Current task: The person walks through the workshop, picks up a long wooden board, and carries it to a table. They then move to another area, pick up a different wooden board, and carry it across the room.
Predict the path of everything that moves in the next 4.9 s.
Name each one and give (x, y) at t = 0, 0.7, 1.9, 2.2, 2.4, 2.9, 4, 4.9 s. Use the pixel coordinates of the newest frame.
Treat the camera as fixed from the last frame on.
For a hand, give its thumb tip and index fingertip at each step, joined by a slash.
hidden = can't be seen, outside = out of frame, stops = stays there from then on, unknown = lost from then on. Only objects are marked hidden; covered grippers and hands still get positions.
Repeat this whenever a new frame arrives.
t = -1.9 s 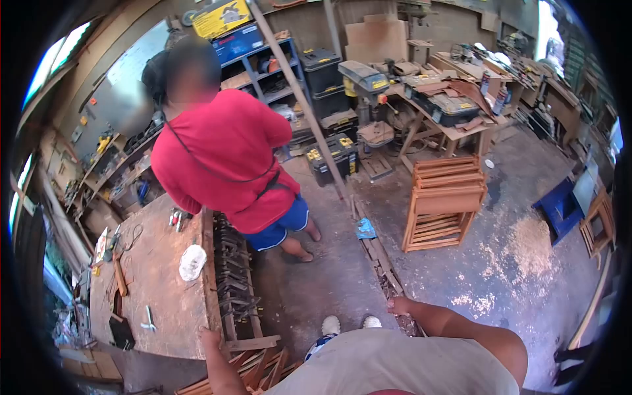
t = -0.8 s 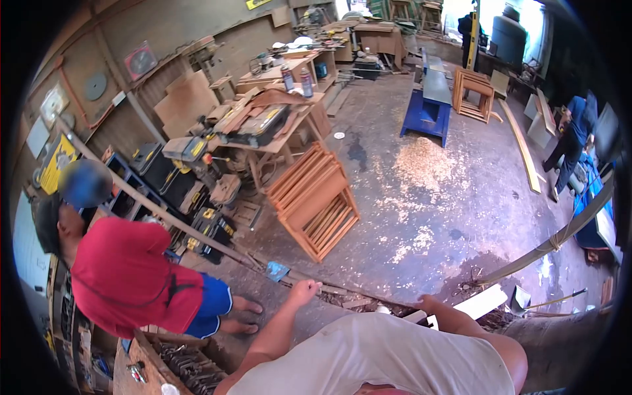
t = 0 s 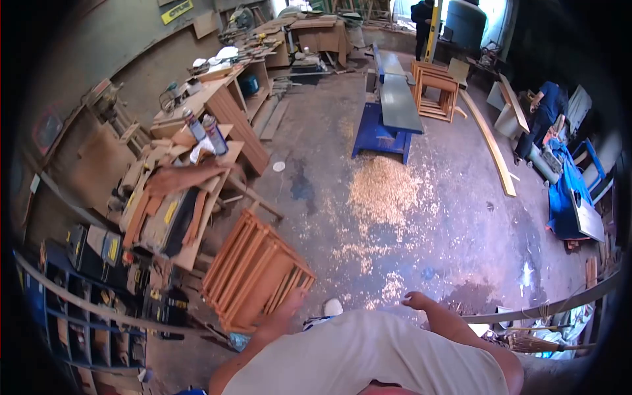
left hand: (302, 297)/(308, 295) (302, 225)/(304, 222) (280, 116)/(281, 115) (282, 73)/(280, 76) (281, 54)/(277, 56) (276, 43)/(273, 46) (336, 52)/(331, 62) (366, 80)/(371, 99)
right hand: (402, 304)/(406, 298) (386, 171)/(387, 171) (332, 97)/(334, 100) (298, 68)/(297, 73) (288, 59)/(284, 62) (282, 50)/(278, 53) (331, 66)/(333, 71) (357, 100)/(367, 109)

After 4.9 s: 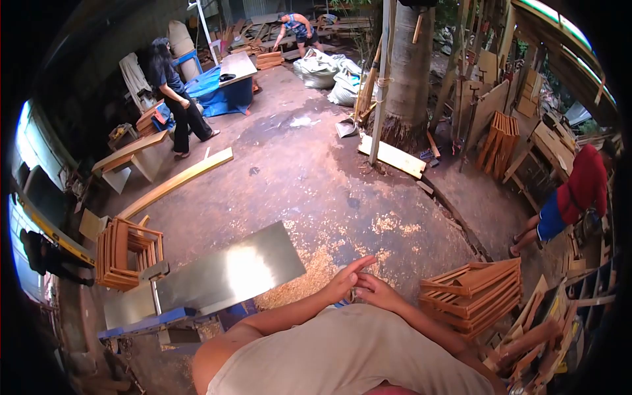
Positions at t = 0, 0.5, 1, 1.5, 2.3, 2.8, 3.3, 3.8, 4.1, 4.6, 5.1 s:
left hand: (353, 275)/(370, 257) (367, 144)/(388, 149) (343, 106)/(348, 109) (297, 91)/(296, 96) (238, 71)/(239, 74) (222, 67)/(223, 71) (211, 58)/(216, 60) (208, 54)/(210, 57) (205, 57)/(208, 59) (194, 60)/(200, 61) unknown
right hand: (358, 292)/(355, 275) (377, 178)/(372, 166) (353, 124)/(344, 125) (308, 105)/(300, 111) (244, 82)/(240, 86) (229, 76)/(226, 80) (216, 65)/(215, 68) (211, 62)/(210, 65) (209, 62)/(208, 66) (198, 64)/(199, 66) (197, 64)/(198, 66)

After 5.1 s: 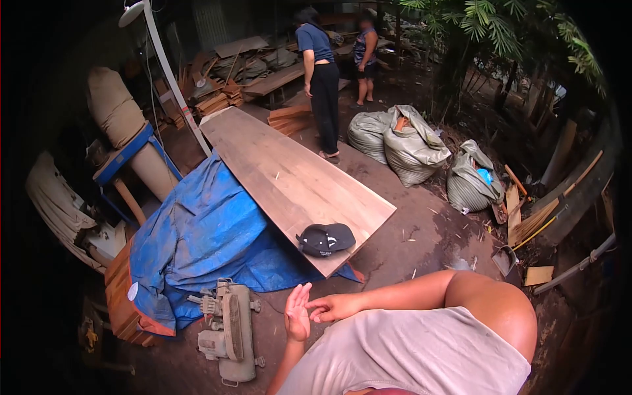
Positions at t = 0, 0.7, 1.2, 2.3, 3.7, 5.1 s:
right hand: (317, 321)/(305, 306) (408, 326)/(387, 314) (450, 303)/(432, 292) (400, 324)/(386, 323) (310, 276)/(303, 269) (273, 237)/(277, 231)

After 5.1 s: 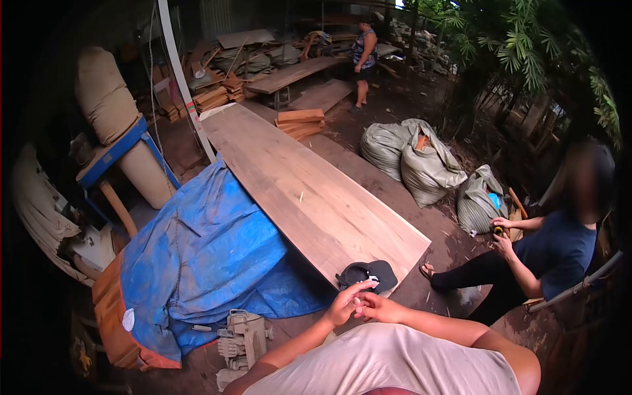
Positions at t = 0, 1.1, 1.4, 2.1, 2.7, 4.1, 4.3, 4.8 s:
left hand: (357, 301)/(372, 283) (317, 303)/(334, 284) (310, 312)/(325, 288) (343, 340)/(348, 316) outside/(377, 386) outside outside outside
right hand: (359, 310)/(353, 297) (327, 311)/(323, 297) (321, 316)/(315, 303) (346, 339)/(334, 328) outside outside outside outside

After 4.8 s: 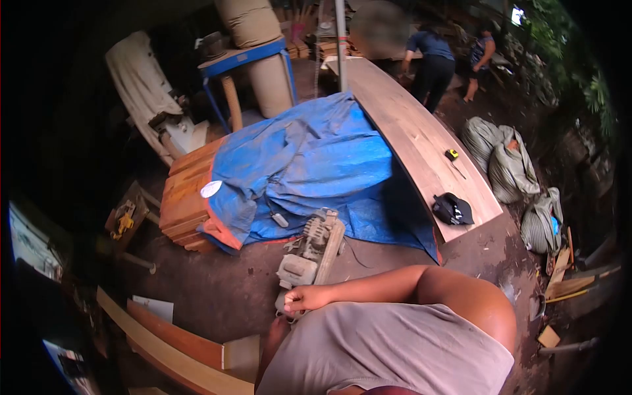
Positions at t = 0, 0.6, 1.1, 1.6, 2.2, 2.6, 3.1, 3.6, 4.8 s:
left hand: (285, 318)/(290, 320) (243, 337)/(241, 330) (250, 338)/(253, 335) (288, 310)/(286, 319) (380, 284)/(374, 278) (404, 236)/(401, 218) (362, 170)/(361, 153) (357, 108)/(356, 98) (372, 304)/(377, 310)
right hand: (286, 308)/(293, 312) (220, 325)/(227, 327) (225, 324)/(239, 327) (311, 326)/(324, 328) (456, 300)/(456, 285) (509, 258)/(518, 243) (518, 179)/(528, 163) (491, 285)/(505, 278) outside

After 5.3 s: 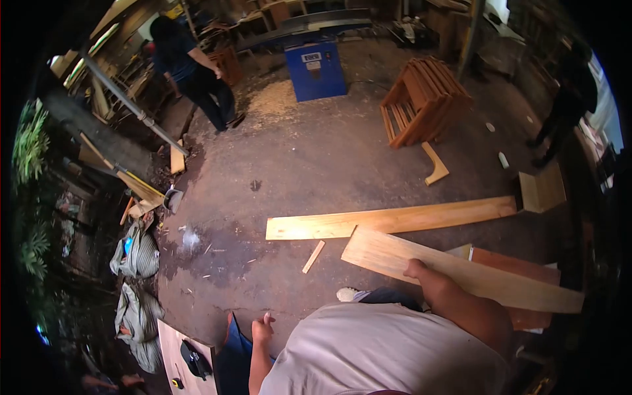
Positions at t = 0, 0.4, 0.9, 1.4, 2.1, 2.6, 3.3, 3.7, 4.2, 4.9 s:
left hand: (270, 316)/(273, 323) (277, 332)/(278, 338) (284, 348)/(285, 354) (282, 342)/(281, 345) (290, 350)/(290, 351) (294, 358)/(294, 360) (289, 352)/(289, 353) (292, 354)/(292, 355) (294, 356)/(292, 358) (287, 368)/(284, 358)
right hand: (405, 275)/(410, 270) (394, 269)/(397, 270) (392, 265)/(394, 264) (405, 278)/(405, 277) (379, 268)/(376, 266) (365, 263)/(367, 266) (368, 264)/(365, 263) (365, 265)/(366, 264) (366, 266)/(357, 258) (355, 269)/(347, 262)

